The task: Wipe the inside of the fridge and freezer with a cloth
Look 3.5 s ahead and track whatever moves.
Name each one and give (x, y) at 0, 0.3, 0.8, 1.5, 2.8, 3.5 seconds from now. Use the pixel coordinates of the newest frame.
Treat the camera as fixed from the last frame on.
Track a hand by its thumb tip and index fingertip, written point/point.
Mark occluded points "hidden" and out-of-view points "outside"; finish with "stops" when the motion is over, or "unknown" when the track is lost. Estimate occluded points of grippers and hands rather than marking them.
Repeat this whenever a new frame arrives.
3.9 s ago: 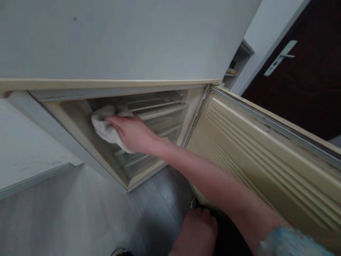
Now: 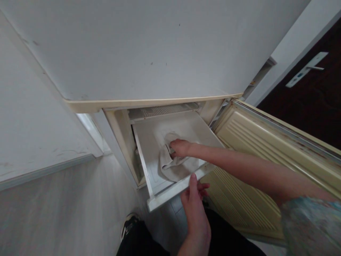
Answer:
white cleaning cloth: (173, 161) (155, 143) (149, 146) (152, 128) (162, 128) (182, 150)
left hand: (193, 173)/(199, 179) (193, 173)/(201, 184) (194, 174)/(203, 186) (193, 173)/(204, 184) (193, 173)/(202, 185) (192, 173)/(199, 180)
right hand: (173, 157)/(173, 152) (156, 126)/(153, 125) (141, 140)/(141, 140) (154, 132)/(153, 132) (165, 124)/(163, 119) (183, 141)/(180, 141)

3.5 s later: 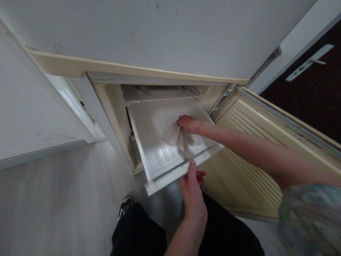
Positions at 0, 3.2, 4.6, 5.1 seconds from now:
white cleaning cloth: (180, 138) hidden (172, 106) (187, 123)
left hand: (191, 159)/(197, 166) (191, 161)/(201, 175) stops

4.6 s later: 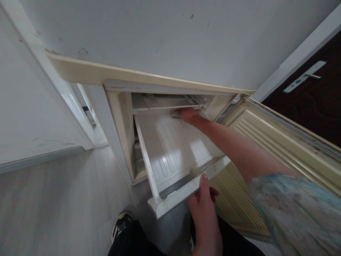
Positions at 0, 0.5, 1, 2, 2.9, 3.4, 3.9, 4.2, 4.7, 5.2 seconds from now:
white cleaning cloth: (177, 114) (192, 132) (209, 154) (225, 155) (167, 173) (248, 216) (232, 239) (218, 211) (219, 223) (219, 220)
white freezer drawer with clear front: (178, 153) (178, 149) (177, 148) (174, 149) (177, 146) (188, 147) (203, 149) (202, 140) (190, 130) (182, 123)
left hand: (203, 174)/(212, 190) (203, 173)/(212, 188) (204, 173)/(209, 182) (204, 172)/(206, 178) (206, 174)/(204, 178) unknown

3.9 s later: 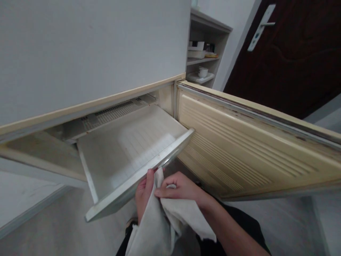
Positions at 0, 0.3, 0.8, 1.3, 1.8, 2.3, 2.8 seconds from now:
white cleaning cloth: (165, 220) (159, 200) (169, 208) (168, 206) (195, 166) (200, 159) (199, 158)
white freezer drawer with clear front: (133, 153) (129, 146) (127, 138) (126, 131) stops
white freezer drawer with clear front: hidden hidden (155, 140) (155, 140) (145, 144) (151, 154) (151, 161)
left hand: (154, 167)/(160, 173) (132, 154)/(146, 156) unknown
right hand: (150, 199)/(161, 201) (156, 173)/(160, 182) (154, 171)/(155, 180) (156, 167)/(157, 175) (205, 139)/(199, 143) (213, 139)/(210, 141) (210, 136)/(206, 145)

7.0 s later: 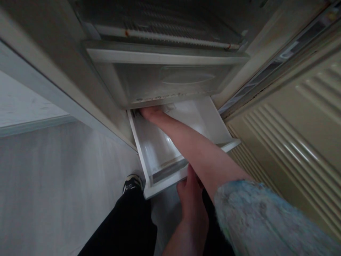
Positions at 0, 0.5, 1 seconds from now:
white cleaning cloth: (140, 112) (162, 154) (158, 125)
right hand: (138, 107)/(139, 111) (161, 147)/(160, 146) (164, 118)/(162, 119)

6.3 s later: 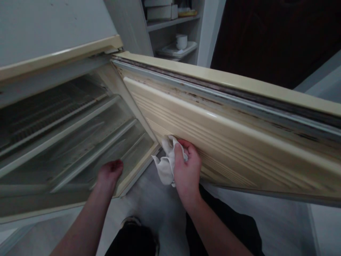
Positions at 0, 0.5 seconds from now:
left hand: (113, 159)/(113, 158) (115, 164)/(118, 164)
right hand: (178, 143)/(174, 143) (185, 144)/(184, 144)

